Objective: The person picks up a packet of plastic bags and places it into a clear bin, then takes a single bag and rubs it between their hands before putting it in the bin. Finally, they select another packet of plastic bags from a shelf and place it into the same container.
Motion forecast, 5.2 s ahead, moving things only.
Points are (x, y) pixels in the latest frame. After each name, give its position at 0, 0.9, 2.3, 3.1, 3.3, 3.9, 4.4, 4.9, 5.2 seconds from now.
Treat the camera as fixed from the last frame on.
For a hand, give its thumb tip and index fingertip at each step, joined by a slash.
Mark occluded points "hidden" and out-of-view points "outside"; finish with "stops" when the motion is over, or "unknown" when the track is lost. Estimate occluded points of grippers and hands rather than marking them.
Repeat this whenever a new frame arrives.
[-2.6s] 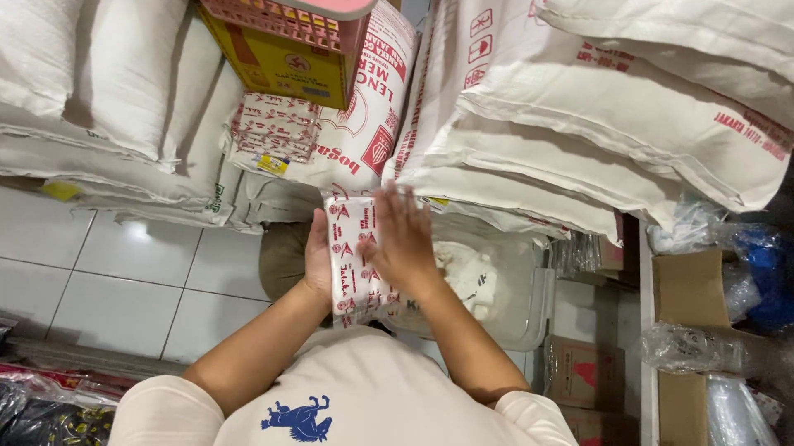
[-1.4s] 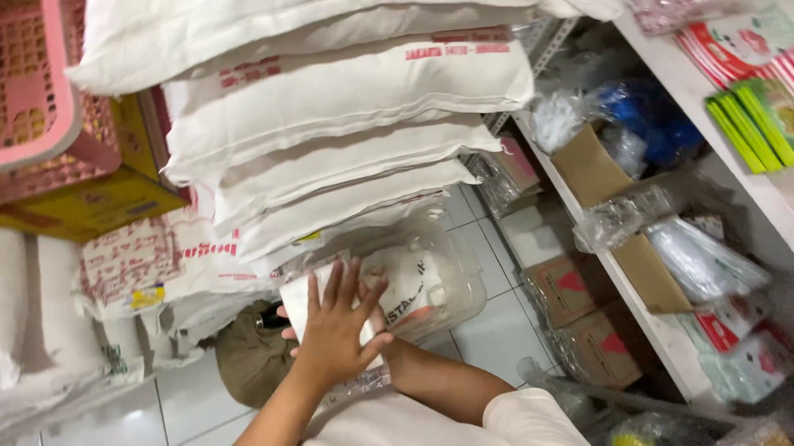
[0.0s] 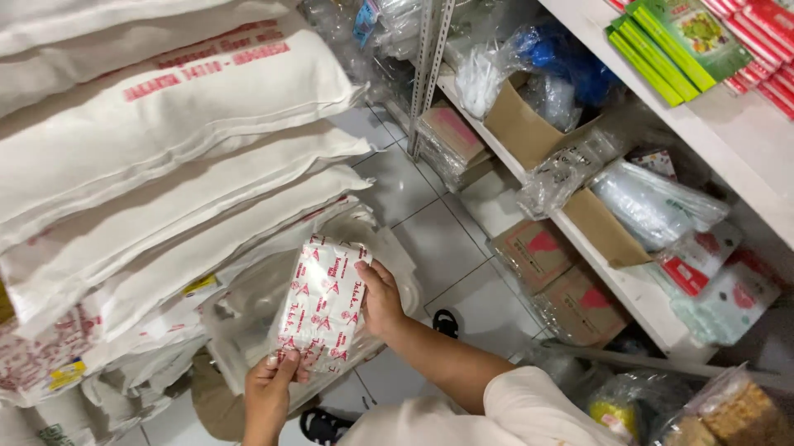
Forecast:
white packet of plastic bags with red print: (323, 304) (503, 138) outside outside stops
left hand: (291, 353)/(300, 355) (461, 174)/(462, 182) outside (523, 80)/(523, 94) (512, 113)/(513, 125) (409, 207)/(417, 214) (301, 272)/(316, 276) (290, 288)/(304, 292) (318, 280)/(328, 284)
right hand: (361, 265)/(350, 259) (550, 125)/(539, 124) outside (588, 62)/(579, 51) (565, 97)/(553, 91) (458, 181)/(449, 179) (370, 232)/(361, 232) (337, 231)/(329, 234) (333, 232)/(325, 235)

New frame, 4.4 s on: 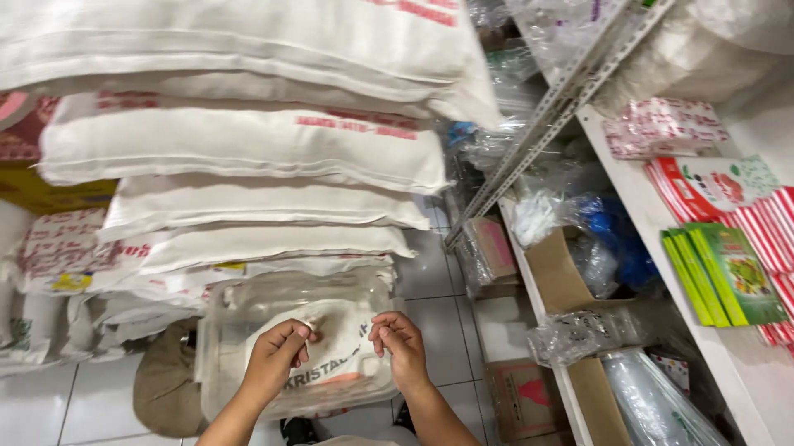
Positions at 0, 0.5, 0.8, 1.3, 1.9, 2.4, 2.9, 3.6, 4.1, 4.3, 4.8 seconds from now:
white packet of plastic bags with red print: (65, 239) (65, 239) (65, 239) (65, 239) (65, 239) (64, 230) (7, 347) (251, 337) (317, 352) (331, 353) (329, 340)
left hand: (303, 331)/(313, 341) (285, 341)/(295, 350) (313, 348)/(319, 356) (269, 350)/(274, 360) (85, 326)/(102, 327) (106, 242)/(120, 245) (30, 342)/(86, 322) (230, 416)/(226, 339) (279, 314)/(343, 297) (291, 313)/(360, 305) (342, 404)/(349, 332)
right hand: (382, 328)/(374, 323) (354, 312)/(346, 310) (349, 309)/(342, 308) (310, 329)/(304, 329) (162, 237)/(171, 228) (156, 253)/(153, 255) (157, 333)/(161, 321) (223, 410)/(218, 342) (319, 373)/(326, 307) (342, 332)/(368, 275) (352, 348)/(333, 306)

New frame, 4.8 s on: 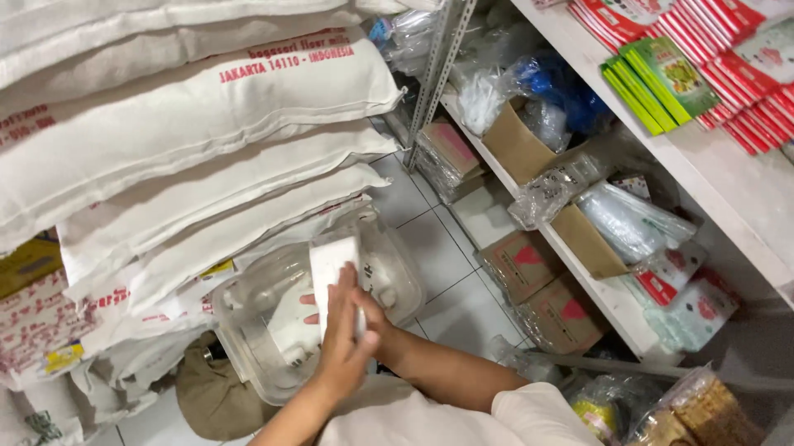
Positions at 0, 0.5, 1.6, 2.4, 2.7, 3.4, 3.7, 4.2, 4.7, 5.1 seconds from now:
white packet of plastic bags with red print: (337, 282) (378, 294) (614, 202) (594, 113) (571, 21) outside outside outside stops
left hand: (376, 333)/(351, 275) (382, 314)/(365, 254) (541, 225)/(521, 195) (563, 133)/(561, 133) (521, 50)/(520, 71) outside outside outside (532, 37)/(510, 29) (509, 174)/(484, 160)
right hand: (360, 288)/(324, 263) (411, 295)/(365, 263) (632, 202)/(582, 187) (621, 122)/(601, 117) (607, 28)/(595, 27) outside outside (585, 1)/outside (606, 66)/(596, 36) (595, 152)/(582, 119)

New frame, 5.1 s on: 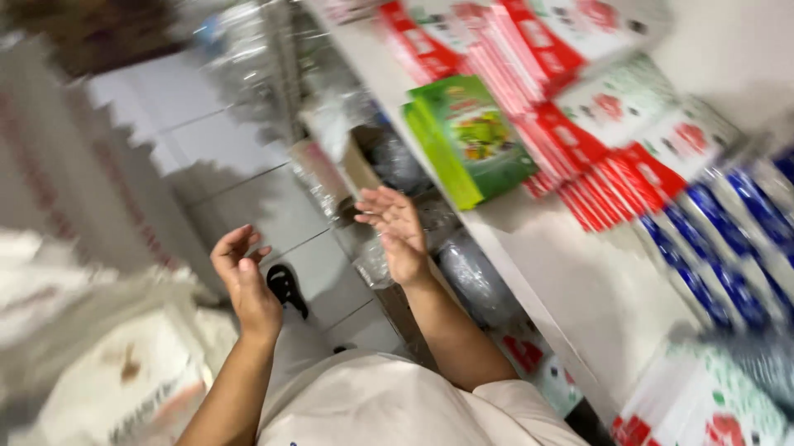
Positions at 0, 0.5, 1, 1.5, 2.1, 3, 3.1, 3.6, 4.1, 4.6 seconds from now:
left hand: (244, 260)/(239, 232) (123, 380)/(131, 336) outside/(8, 406) outside outside outside outside outside outside outside
right hand: (385, 234)/(382, 187) (308, 300)/(296, 260) (177, 332)/(173, 307) (24, 414)/(15, 397) outside outside outside outside outside outside

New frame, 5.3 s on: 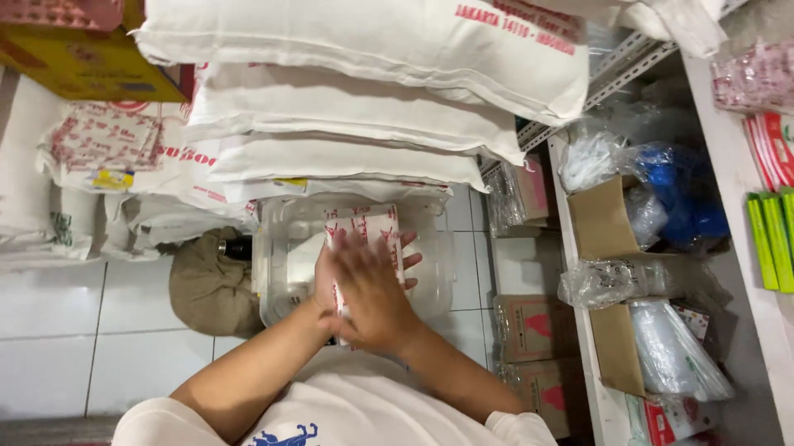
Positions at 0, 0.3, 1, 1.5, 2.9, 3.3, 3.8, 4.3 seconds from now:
white packet of plastic bags with red print: (366, 260) (361, 271) (377, 261) (377, 273) (608, 296) (640, 196) (764, 103) (714, 73)
left hand: (337, 233)/(392, 231) (334, 223)/(389, 225) (410, 340)/(426, 276) (392, 321)/(405, 256) (614, 300)/(612, 301) (656, 185)/(654, 184) outside (785, 44)/(785, 26)
right hand: (325, 312)/(335, 247) (386, 247)/(419, 205) (434, 267)/(375, 220) (428, 290)/(404, 236) (693, 301)/(681, 285) (722, 207)/(721, 193) outside outside

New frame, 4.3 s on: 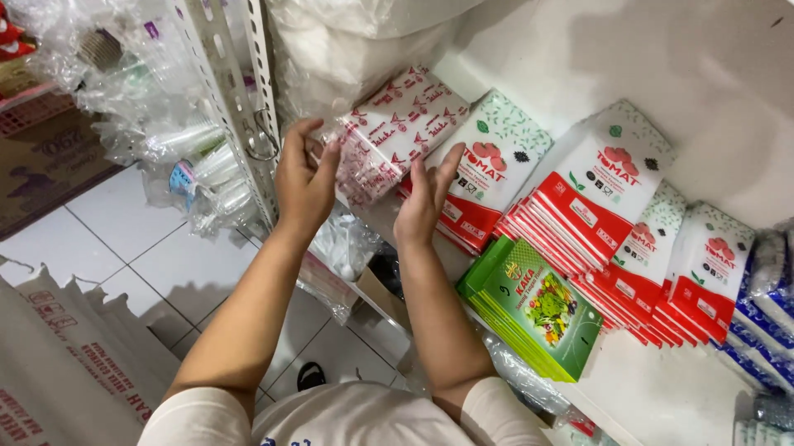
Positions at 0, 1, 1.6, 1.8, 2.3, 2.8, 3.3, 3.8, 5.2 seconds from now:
left hand: (334, 148)/(320, 126) outside outside outside outside outside outside outside unknown
right hand: (421, 160)/(460, 144) outside outside outside outside outside outside outside outside

